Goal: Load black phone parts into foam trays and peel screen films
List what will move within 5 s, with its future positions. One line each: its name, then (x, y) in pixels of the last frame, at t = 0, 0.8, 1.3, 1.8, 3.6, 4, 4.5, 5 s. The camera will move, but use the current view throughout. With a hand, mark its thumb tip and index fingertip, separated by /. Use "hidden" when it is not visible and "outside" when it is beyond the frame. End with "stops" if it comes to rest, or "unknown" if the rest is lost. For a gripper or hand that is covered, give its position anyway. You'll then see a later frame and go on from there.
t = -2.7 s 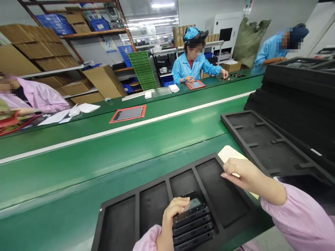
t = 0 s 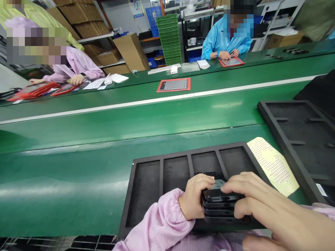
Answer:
stack of black phones: (219, 200) (219, 199) (224, 201) (217, 198) (217, 186) (217, 186) (215, 186) (215, 189)
small round red-and-white sticker: hidden hidden (230, 217) (222, 216) hidden hidden hidden hidden
left hand: (218, 208)/(214, 190) (219, 211)/(214, 188) (213, 203)/(213, 189) (207, 198)/(206, 188) (207, 189)/(208, 184) (208, 188)/(208, 184) (205, 181)/(208, 181) (207, 187)/(206, 184)
right hand: (239, 232)/(240, 220) (245, 234)/(227, 214) (244, 216)/(239, 192) (270, 141)/(267, 141) (259, 138)/(262, 141) (258, 137)/(261, 141) (258, 137)/(262, 141) (271, 135)/(276, 141)

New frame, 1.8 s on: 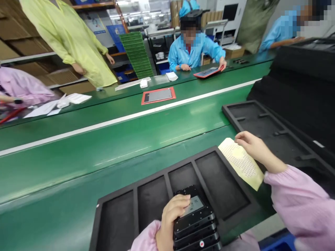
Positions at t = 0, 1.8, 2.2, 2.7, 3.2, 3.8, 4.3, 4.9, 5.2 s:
stack of black phones: (195, 222) (192, 208) (193, 208) (192, 208) (192, 212) (196, 226) (195, 228) (198, 232) (195, 228)
small round red-and-white sticker: (202, 244) hidden hidden hidden hidden (204, 235) (204, 238) (207, 243) (203, 239)
small round red-and-white sticker: hidden hidden hidden hidden (236, 137) hidden hidden hidden (202, 219)
left hand: (186, 225)/(183, 214) (183, 216)/(183, 209) (183, 214)/(183, 209) (181, 205)/(184, 205) (184, 211)/(181, 210) (192, 229)/(188, 214) (192, 234)/(187, 215) (191, 231)/(188, 218) (191, 236)/(186, 215)
right hand: (236, 142)/(234, 142) (229, 139)/(232, 141) (228, 138)/(231, 141) (228, 138)/(232, 141) (234, 137)/(241, 140) (206, 220)/(203, 222) (206, 217)/(205, 226) (209, 216)/(197, 221) (200, 212)/(198, 198)

